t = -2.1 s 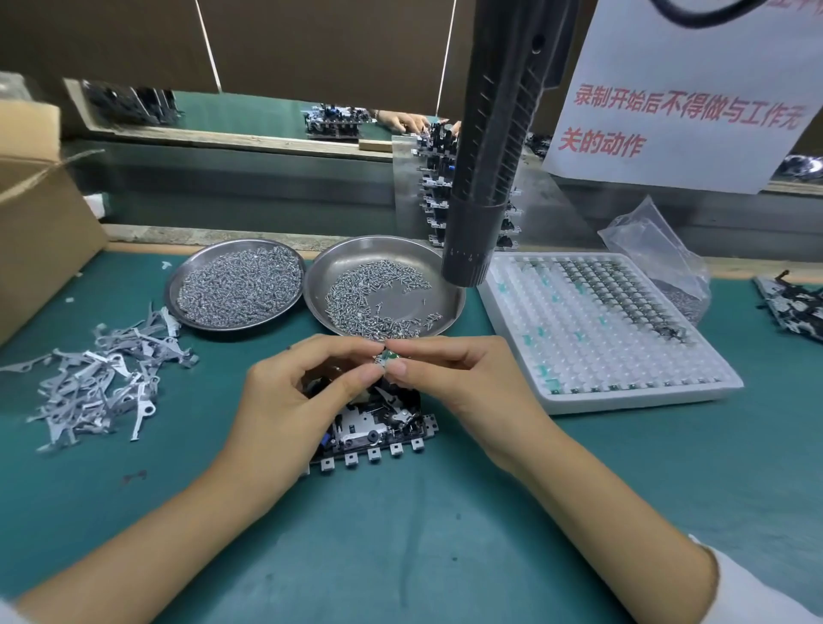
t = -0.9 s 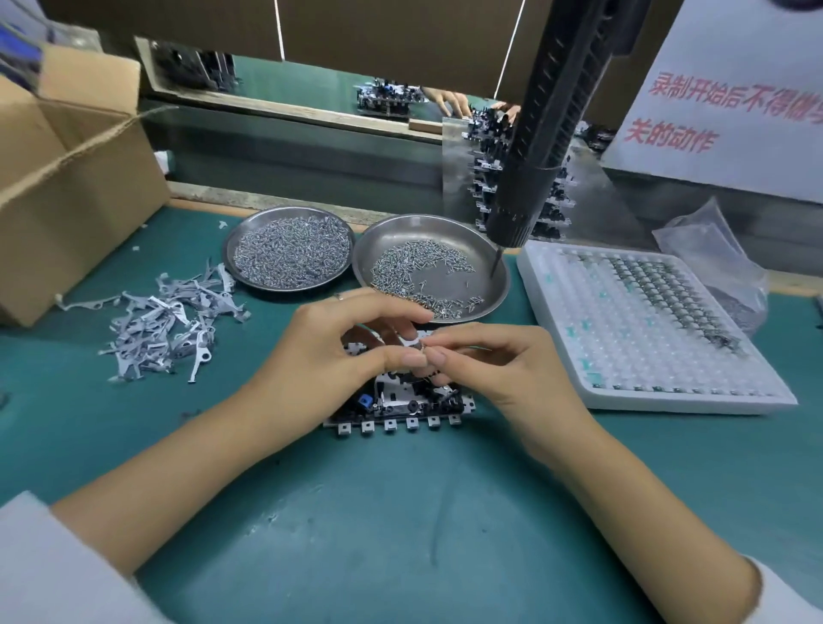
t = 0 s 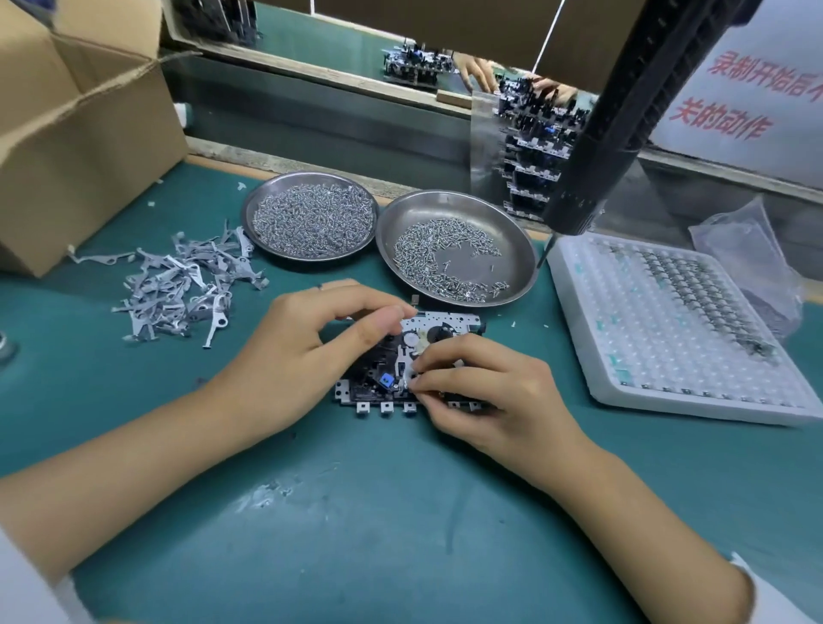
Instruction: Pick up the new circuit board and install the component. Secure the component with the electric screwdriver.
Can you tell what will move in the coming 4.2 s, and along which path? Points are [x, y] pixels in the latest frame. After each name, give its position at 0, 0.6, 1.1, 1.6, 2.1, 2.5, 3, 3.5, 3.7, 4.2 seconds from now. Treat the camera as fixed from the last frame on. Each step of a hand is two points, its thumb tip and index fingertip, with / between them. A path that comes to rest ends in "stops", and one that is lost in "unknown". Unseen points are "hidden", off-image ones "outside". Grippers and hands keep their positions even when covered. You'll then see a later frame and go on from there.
black electric screwdriver: [653, 71] [653, 71] [653, 71] [702, 3] [650, 83] [623, 119] [604, 130] [599, 135] [597, 137] [625, 128]
left hand: [399, 313]/[418, 313] [413, 397]/[438, 334] [426, 394]/[438, 347] [430, 397]/[447, 367] [427, 395]/[441, 369] [424, 399]/[425, 376] [426, 395]/[424, 374] [421, 396]/[426, 374] [421, 397]/[422, 376] [422, 399]/[434, 370]
right hand: [422, 384]/[415, 379] [425, 389]/[415, 378] [439, 385]/[416, 374] [566, 120]/[740, 23] [507, 158]/[558, 143] [473, 209]/[513, 195] [469, 212]/[505, 195] [461, 217]/[504, 199] [460, 219]/[503, 201] [482, 214]/[533, 188]

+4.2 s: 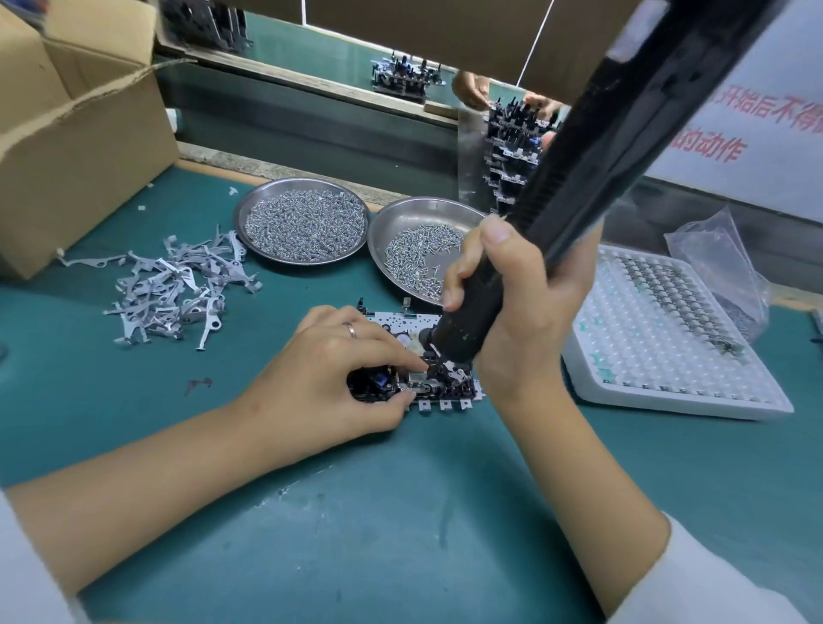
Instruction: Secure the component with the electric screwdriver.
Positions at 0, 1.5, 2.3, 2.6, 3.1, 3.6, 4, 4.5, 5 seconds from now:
black electric screwdriver: [604, 142] [753, 22] stops
black and silver mechanism board: [411, 364] [411, 364] [411, 364] [411, 364] [411, 364] [411, 364] [407, 366] [407, 377] [552, 482]
left hand: [415, 398]/[427, 370] [429, 388]/[423, 375] [413, 393]/[418, 372] [417, 396]/[423, 372] [417, 394]/[426, 371] [421, 395]/[426, 372] [380, 297]/[398, 293] [401, 330]/[418, 327] [412, 360]/[425, 347]
right hand: [474, 219]/[521, 195] [436, 350]/[425, 347] [430, 350]/[420, 343] [427, 352]/[419, 347] [427, 352]/[418, 349] [431, 351]/[424, 341] [428, 352]/[421, 335] [359, 427]/[355, 366] [509, 544]/[506, 510]

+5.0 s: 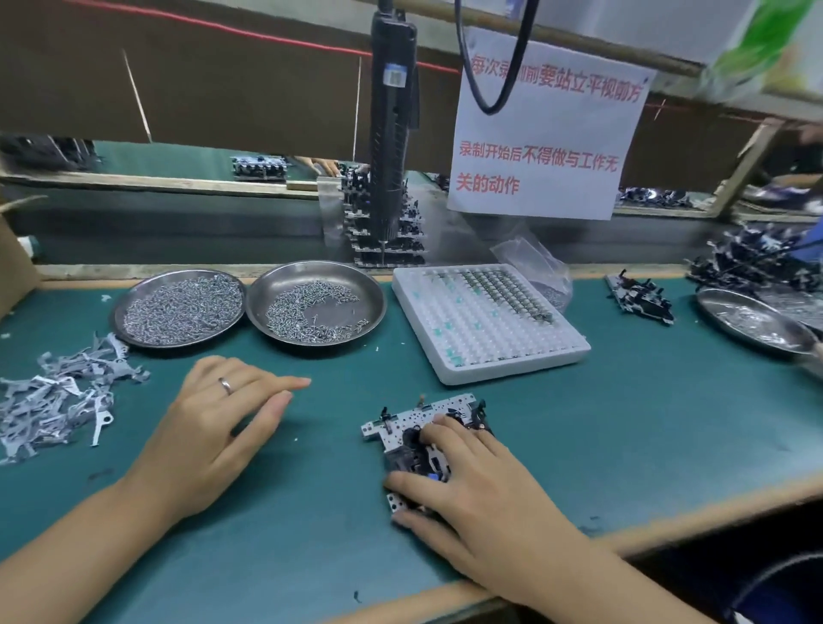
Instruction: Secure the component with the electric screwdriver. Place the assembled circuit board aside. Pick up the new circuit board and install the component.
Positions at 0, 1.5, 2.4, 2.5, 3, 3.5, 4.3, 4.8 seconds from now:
black and silver mechanism board: hidden [384, 183] [338, 148] [295, 157] [285, 393] [293, 397] stops
left hand: [285, 389]/[304, 379] [305, 216]/[312, 202] [314, 163]/[302, 147] [263, 185]/[253, 162] [259, 451]/[255, 414] [150, 367]/[134, 361] [133, 345]/[149, 339] [120, 343]/[133, 333]
right hand: [401, 508]/[402, 488] [289, 357]/[270, 354] [304, 342]/[283, 341] [309, 339]/[285, 337] [347, 305]/[322, 296] [296, 434]/[281, 381] [298, 405]/[286, 381] [299, 392]/[286, 378]

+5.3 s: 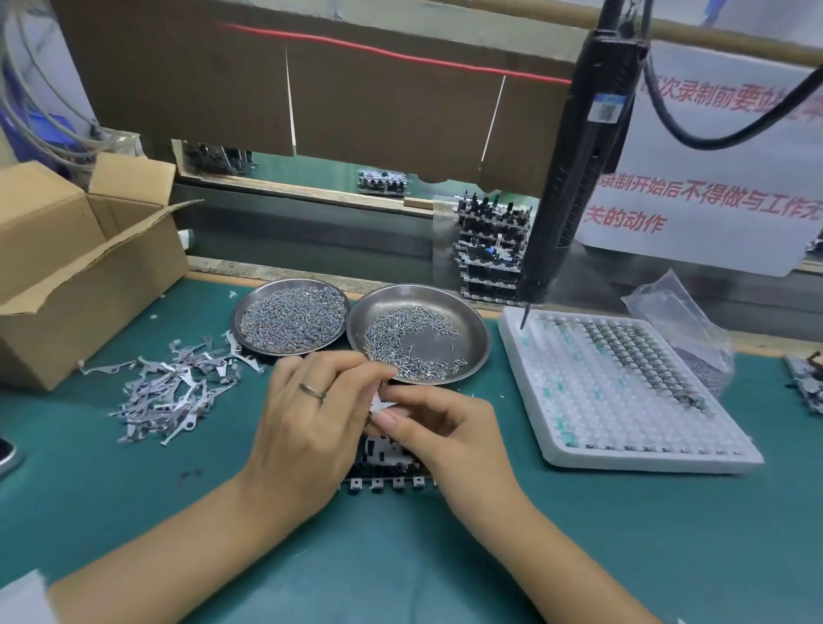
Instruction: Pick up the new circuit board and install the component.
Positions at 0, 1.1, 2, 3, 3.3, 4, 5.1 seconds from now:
gray metal lever: [382, 404] [387, 444] [387, 452] stops
left hand: [372, 369]/[381, 359] [380, 439]/[382, 442] [386, 458]/[381, 456] [389, 460]/[387, 456] [388, 460]/[376, 457] stops
right hand: [377, 416]/[374, 396] [392, 437]/[385, 427] [394, 452]/[385, 448] [411, 426]/[407, 438] [397, 462]/[402, 461] [404, 455]/[406, 462] [405, 448]/[408, 456]

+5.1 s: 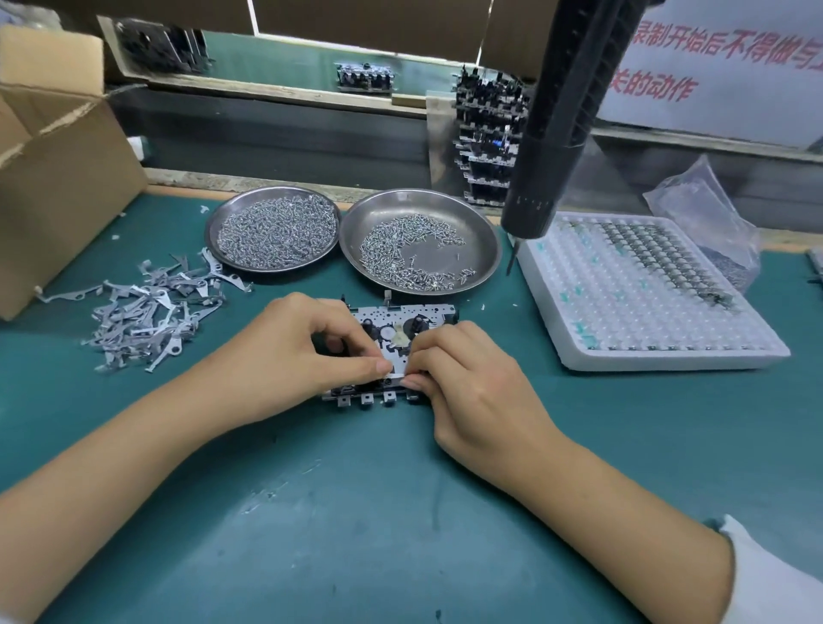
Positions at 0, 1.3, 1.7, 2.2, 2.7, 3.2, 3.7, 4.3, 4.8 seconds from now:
tiny metal spring: hidden hidden hidden hidden hidden hidden hidden [281, 222] [392, 242]
tiny silver screw: hidden hidden hidden hidden hidden hidden hidden [431, 275] [416, 246]
left hand: [399, 372]/[390, 371] [401, 377]/[399, 373] [401, 380]/[402, 371] [400, 373]/[401, 370] [400, 376]/[401, 366] [303, 236]/[305, 231] [294, 240]/[293, 237] [282, 216]/[286, 220] [396, 258]/[396, 231]
right hand: [415, 360]/[419, 368] [416, 350]/[416, 366] [410, 377]/[413, 374] [415, 371]/[414, 371] [424, 334]/[419, 350] [423, 330]/[416, 343] [425, 324]/[420, 341] [431, 274]/[427, 243] [416, 256]/[414, 236]

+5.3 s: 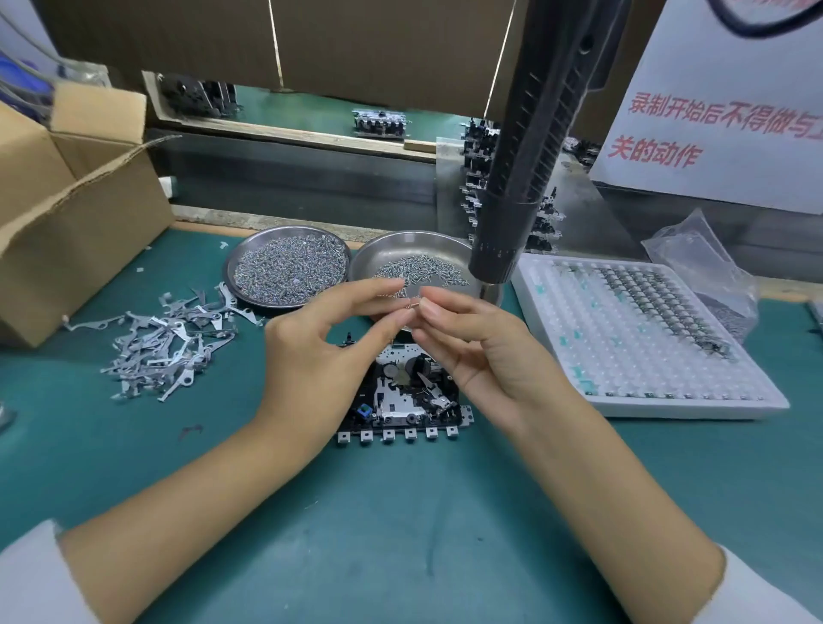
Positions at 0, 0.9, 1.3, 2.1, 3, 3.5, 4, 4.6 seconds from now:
small metal and green component: hidden hidden hidden [673, 318] [420, 321] [415, 328] [413, 373] [393, 409]
tiny silver screw: [420, 302] [403, 297] [389, 293] [397, 304] [419, 306] hidden hidden hidden
left hand: [411, 313]/[403, 275] [400, 304]/[406, 286] [392, 302]/[387, 282] [397, 315]/[398, 292] [411, 328]/[418, 309] [412, 326]/[403, 278] [410, 374]/[414, 320] [377, 345]/[388, 342]
right hand: [419, 312]/[416, 292] [593, 303]/[575, 299] [696, 321]/[654, 312] [715, 321]/[672, 311] [420, 334]/[417, 308] [414, 330]/[406, 309] [420, 378]/[406, 363] [395, 418]/[389, 410]

